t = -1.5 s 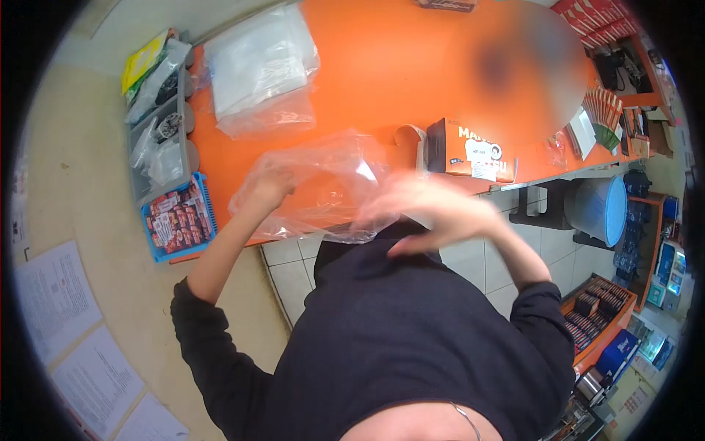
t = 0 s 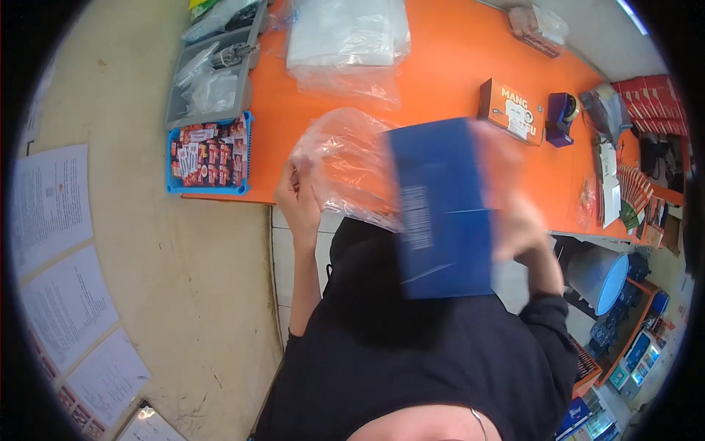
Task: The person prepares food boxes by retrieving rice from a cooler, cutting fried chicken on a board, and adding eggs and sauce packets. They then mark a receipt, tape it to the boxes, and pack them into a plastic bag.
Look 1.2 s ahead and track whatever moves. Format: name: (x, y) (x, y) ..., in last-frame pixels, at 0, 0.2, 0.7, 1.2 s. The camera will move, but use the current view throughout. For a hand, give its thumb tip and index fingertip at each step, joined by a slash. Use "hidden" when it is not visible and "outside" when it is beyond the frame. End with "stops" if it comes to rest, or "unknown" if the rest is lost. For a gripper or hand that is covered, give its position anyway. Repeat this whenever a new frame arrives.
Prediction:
clear plastic bag: (347, 165) (387, 153) (364, 158) (377, 157)
orange and blue Mang Katsu food box: (452, 204) (341, 179) (350, 159) (371, 142)
left hand: (307, 159)/(314, 170) (295, 167)/(303, 164) (289, 164)/(288, 175) (247, 166)/(263, 177)
right hand: (458, 233)/(471, 121) (359, 221)/(346, 132) (362, 171)/(350, 142) (508, 128)/(499, 80)

